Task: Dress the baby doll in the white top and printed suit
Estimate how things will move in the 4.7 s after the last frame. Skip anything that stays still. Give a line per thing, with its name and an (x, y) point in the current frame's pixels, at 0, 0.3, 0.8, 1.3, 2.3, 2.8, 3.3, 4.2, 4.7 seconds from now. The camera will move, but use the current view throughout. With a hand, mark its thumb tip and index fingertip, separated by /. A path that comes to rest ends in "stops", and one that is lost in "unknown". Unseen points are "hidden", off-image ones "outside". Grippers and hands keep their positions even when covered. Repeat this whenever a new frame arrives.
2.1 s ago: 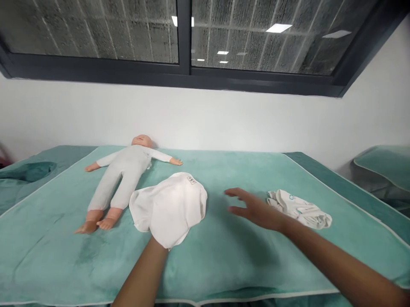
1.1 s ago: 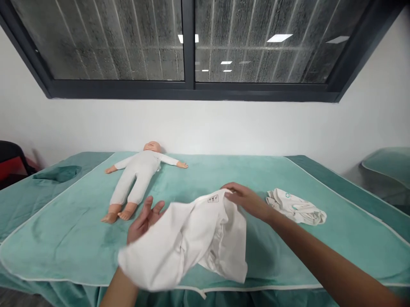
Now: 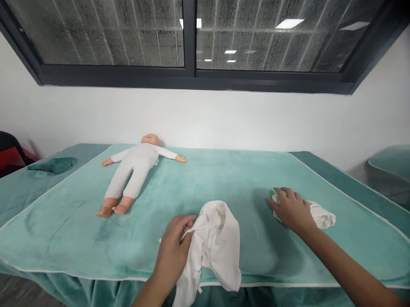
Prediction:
white baby top with printed sleeves: (213, 246) (214, 244) (202, 209) (208, 209) (207, 204) (204, 195) (202, 180) stops
left hand: (190, 231)/(195, 221) (195, 222)/(207, 221) (156, 191)/(171, 179) (162, 186)/(161, 192) (190, 192)/(195, 189) (188, 180)/(187, 168) (193, 171)/(189, 160) (198, 170)/(196, 170) (198, 166)/(196, 163)
right hand: (271, 198)/(273, 191) (228, 209)/(223, 197) (233, 185)/(240, 184) (259, 179)/(241, 173) (219, 186)/(216, 185) (220, 183)/(216, 170) (210, 169)/(215, 160) (207, 168)/(206, 168) (204, 164)/(205, 161)

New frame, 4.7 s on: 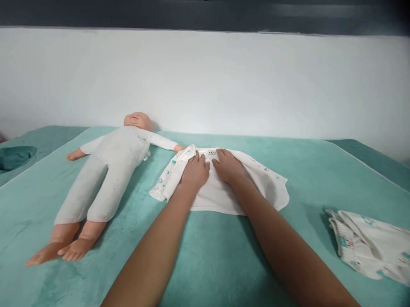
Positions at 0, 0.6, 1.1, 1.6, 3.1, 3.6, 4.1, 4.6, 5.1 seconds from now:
white baby top with printed sleeves: (216, 183) (214, 180) (216, 185) (219, 193) (220, 188) stops
left hand: (208, 162)/(204, 156) (184, 211)/(200, 200) (176, 215)/(181, 214) (169, 222)/(179, 225) (179, 219)/(187, 226) (178, 220)/(187, 226) (178, 220)/(187, 225) (178, 222)/(187, 227) (153, 194)/(142, 189)
right hand: (216, 159)/(216, 153) (213, 201)/(211, 187) (248, 215)/(239, 215) (267, 202)/(257, 199) (284, 160)/(288, 161) (291, 161)/(296, 148) (285, 164)/(286, 151) (266, 166)/(265, 158) (204, 173)/(203, 169)

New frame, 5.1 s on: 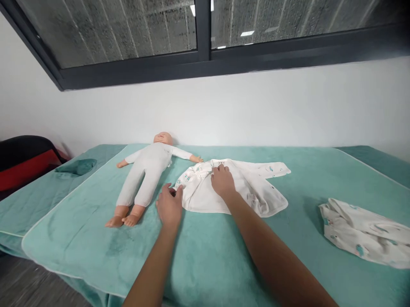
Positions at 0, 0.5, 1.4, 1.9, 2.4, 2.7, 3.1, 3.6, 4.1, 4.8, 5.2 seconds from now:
left hand: (177, 188)/(169, 185) (165, 182)/(168, 173) (191, 182)/(191, 174) (190, 181)/(191, 175) (172, 177)/(181, 172) (174, 177)/(182, 170) (189, 181)/(197, 178) (193, 199)/(192, 191) (212, 215)/(214, 214) (188, 195)/(188, 200) (186, 193)/(189, 187)
right hand: (213, 175)/(213, 173) (210, 178)/(213, 170) (206, 166)/(209, 159) (212, 168)/(211, 159) (206, 172)/(206, 163) (207, 167)/(207, 161) (205, 167)/(207, 163) (207, 171)/(208, 165) (213, 173)/(210, 165) stops

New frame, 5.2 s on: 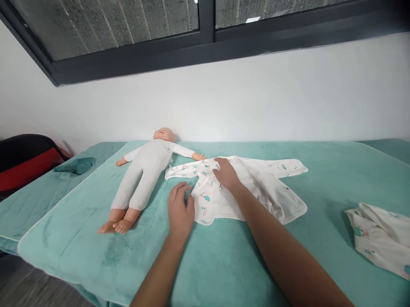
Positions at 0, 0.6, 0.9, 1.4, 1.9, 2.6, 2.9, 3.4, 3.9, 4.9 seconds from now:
white baby top with printed sleeves: (237, 188) (238, 188) (237, 187) (237, 187) (235, 188) (229, 188) (230, 188) (230, 188) (227, 189) (226, 190)
left hand: (188, 195)/(191, 189) (199, 180)/(201, 177) (190, 181)/(195, 171) (174, 170)/(181, 166) (203, 215)/(207, 207) (182, 211)/(188, 201) (199, 213)/(203, 215) (201, 212)/(202, 217) (199, 214)/(200, 220) (206, 216)/(202, 224)
right hand: (216, 169)/(214, 160) (211, 171)/(211, 163) (210, 171)/(212, 162) (213, 169)/(212, 161) (213, 165)/(211, 163) (202, 173)/(197, 167) (208, 177)/(205, 172) (200, 173)/(202, 170) (218, 172)/(216, 163) (226, 185)/(228, 171)

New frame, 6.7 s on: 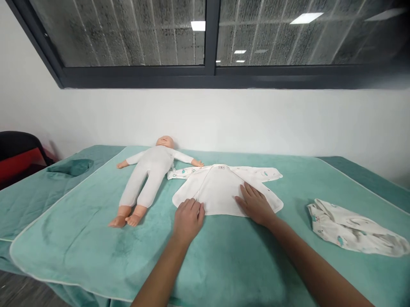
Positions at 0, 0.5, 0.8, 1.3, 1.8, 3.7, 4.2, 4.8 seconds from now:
baby doll: (156, 161) (156, 161) (156, 161) (156, 161) (156, 161) (189, 164) (230, 175) (229, 178)
left hand: (201, 205)/(200, 214) (201, 207)/(200, 213) (201, 207)/(199, 216) (201, 207)/(200, 214) (198, 207)/(198, 214) (169, 164)/(169, 154) (222, 172)/(216, 162) (213, 173)/(211, 170)
right hand: (237, 197)/(241, 186) (194, 197)/(198, 185) (194, 209)/(188, 193) (197, 204)/(193, 191) (194, 223)/(183, 209) (184, 132)/(191, 142) (228, 149)/(232, 158) (215, 151)/(217, 155)

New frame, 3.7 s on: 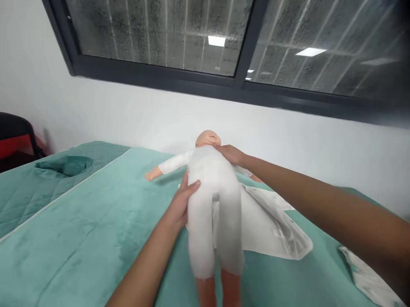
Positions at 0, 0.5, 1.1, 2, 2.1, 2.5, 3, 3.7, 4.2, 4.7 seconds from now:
white baby top with printed sleeves: (253, 220) (253, 220) (253, 220) (238, 218) (238, 217) (239, 218) (242, 218) (241, 218) (250, 217) (284, 219)
baby doll: (213, 181) (254, 198) (253, 201) (262, 206) (264, 207) (265, 208) (266, 208) (261, 208) (257, 204) (246, 203)
left hand: (201, 182)/(193, 167) (259, 199)/(243, 182) (242, 196)/(234, 190) (207, 189)/(209, 189) (206, 189)/(209, 189) (206, 189)/(207, 185) (220, 189)/(220, 188) (219, 193)/(214, 189) (230, 190)/(227, 195) (245, 176)/(245, 180)
right hand: (212, 144)/(214, 154) (254, 168)/(253, 177) (241, 169)/(240, 173) (218, 189)/(216, 186) (219, 190)/(217, 187) (219, 192)/(222, 188) (217, 191)/(223, 191) (279, 192)/(280, 205) (277, 190)/(268, 193) (265, 196)/(261, 196)

